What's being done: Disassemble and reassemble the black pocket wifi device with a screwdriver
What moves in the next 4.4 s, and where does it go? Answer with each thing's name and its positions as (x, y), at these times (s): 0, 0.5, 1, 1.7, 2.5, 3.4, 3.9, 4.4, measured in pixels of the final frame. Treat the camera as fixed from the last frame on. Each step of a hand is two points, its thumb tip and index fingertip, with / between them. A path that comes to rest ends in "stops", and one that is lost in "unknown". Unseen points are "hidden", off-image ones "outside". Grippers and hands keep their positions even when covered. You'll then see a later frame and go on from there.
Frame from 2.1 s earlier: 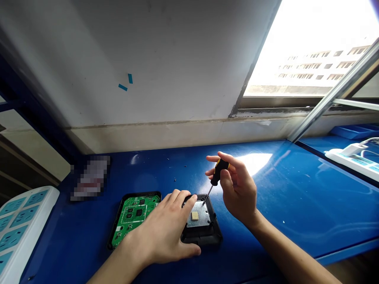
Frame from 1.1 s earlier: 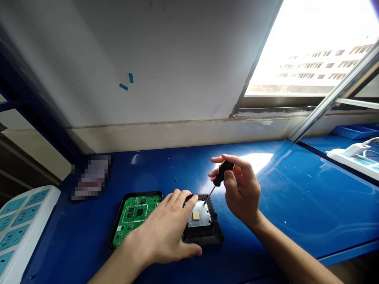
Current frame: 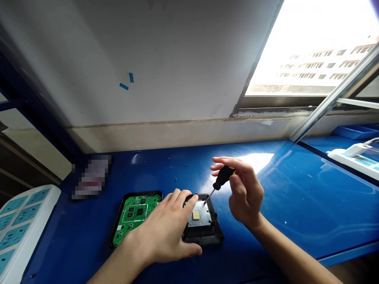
right hand: (230, 174)/(222, 162) (216, 174)/(218, 162) (221, 175)/(220, 166) (228, 170)/(221, 158) (219, 170)/(220, 155) (228, 167)/(228, 155) (223, 168)/(223, 156) (222, 168)/(221, 156)

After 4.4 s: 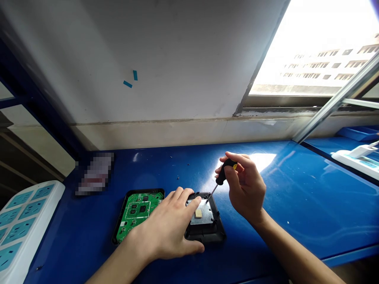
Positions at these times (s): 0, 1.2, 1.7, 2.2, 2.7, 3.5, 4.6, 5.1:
black and yellow screwdriver: (221, 178) (217, 177) (218, 174) (214, 172) (221, 172) (220, 172) (225, 192) (223, 193)
small black screw: (206, 203) (202, 198) (203, 189) hidden hidden hidden (193, 183) (193, 183)
left hand: (204, 253)/(204, 202) (203, 252)/(201, 204) (203, 252)/(201, 204) (209, 259)/(201, 194) (212, 219)/(197, 184) (211, 213)/(201, 185) (203, 251)/(201, 194) (204, 251)/(202, 193)
right hand: (226, 167)/(225, 155) (224, 168)/(223, 157) (225, 167)/(225, 157) (222, 168)/(223, 158) (230, 167)/(233, 157) (230, 167)/(233, 157) (225, 177)/(225, 170) (223, 177)/(224, 170)

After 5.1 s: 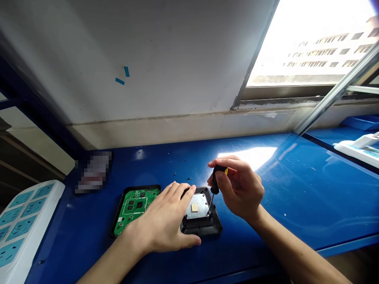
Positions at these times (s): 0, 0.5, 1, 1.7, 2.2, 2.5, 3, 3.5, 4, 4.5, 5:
black and yellow screwdriver: (215, 187) (215, 189) (215, 191) (213, 192) (213, 194) (213, 193) (215, 195) stops
left hand: (200, 244)/(198, 188) (201, 246)/(195, 190) (201, 247)/(195, 192) (201, 249)/(195, 194) (201, 248)/(197, 193) (201, 248)/(196, 192) (201, 248)/(196, 193) (201, 248)/(196, 192) (201, 247)/(197, 195) (201, 247)/(197, 193) (201, 246)/(196, 197)
right hand: (216, 172)/(215, 164) (218, 174)/(216, 167) (214, 176)/(217, 171) (221, 181)/(216, 177) (211, 181)/(213, 176) (213, 178)/(214, 172) (225, 183)/(217, 180) (212, 183)/(215, 178) (227, 182)/(217, 176) (209, 183)/(216, 177) (229, 180)/(219, 176)

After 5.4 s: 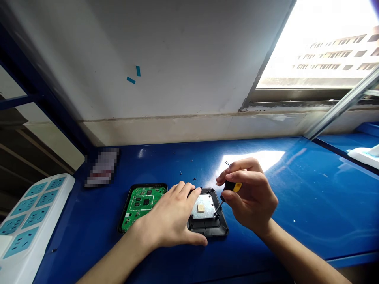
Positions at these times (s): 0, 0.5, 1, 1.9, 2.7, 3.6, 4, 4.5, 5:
right hand: (219, 188)/(226, 178) (244, 178)/(228, 172) (218, 183)/(220, 176) (219, 184)/(221, 174) (225, 184)/(223, 173) (231, 180)/(223, 170) (223, 176)/(222, 168) (231, 184)/(224, 170) (231, 174)/(228, 164)

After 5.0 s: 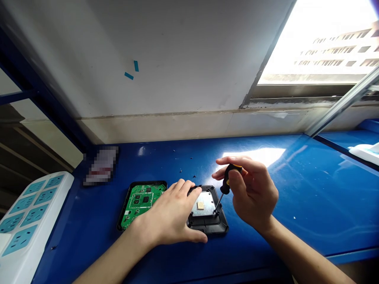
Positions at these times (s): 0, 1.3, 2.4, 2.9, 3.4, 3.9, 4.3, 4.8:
black and yellow screwdriver: (226, 188) (227, 190) (230, 191) (227, 190) (230, 186) (233, 184) (237, 180) (241, 174)
left hand: (207, 245)/(203, 193) (207, 244)/(203, 194) (207, 243)/(203, 193) (206, 242)/(203, 193) (208, 245)/(203, 193) (206, 243)/(203, 193) (219, 228)/(219, 212) (222, 216)/(219, 223)
right hand: (232, 171)/(229, 161) (235, 173)/(230, 168) (240, 173)/(237, 171) (230, 179)/(235, 168) (232, 171)/(239, 159) (240, 166)/(245, 160) (242, 160)/(245, 155) (245, 153)/(244, 147)

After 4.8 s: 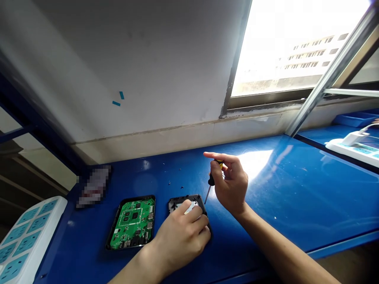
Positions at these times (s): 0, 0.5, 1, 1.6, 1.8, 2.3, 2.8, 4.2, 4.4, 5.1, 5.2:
black and yellow screwdriver: (211, 181) (212, 179) (215, 183) (215, 184) (215, 184) (215, 184) (216, 184) (212, 182) (198, 190) (178, 193) (173, 193)
left hand: (204, 223)/(203, 231) (208, 226)/(207, 230) (194, 242)/(198, 213) (204, 227)/(207, 225) (202, 228)/(208, 223) (199, 228)/(206, 227) (201, 228)/(208, 228) (182, 221)/(185, 200) (181, 225)/(184, 200) (183, 227)/(183, 202) (183, 229)/(183, 199)
right hand: (213, 161)/(212, 156) (213, 161)/(210, 157) (214, 161)/(210, 157) (214, 161)/(209, 158) (213, 161)/(208, 158) (212, 161)/(207, 158) (212, 161)/(207, 158) (209, 164)/(208, 158) (193, 180)/(198, 170) (172, 189)/(172, 182) (166, 190)/(164, 185)

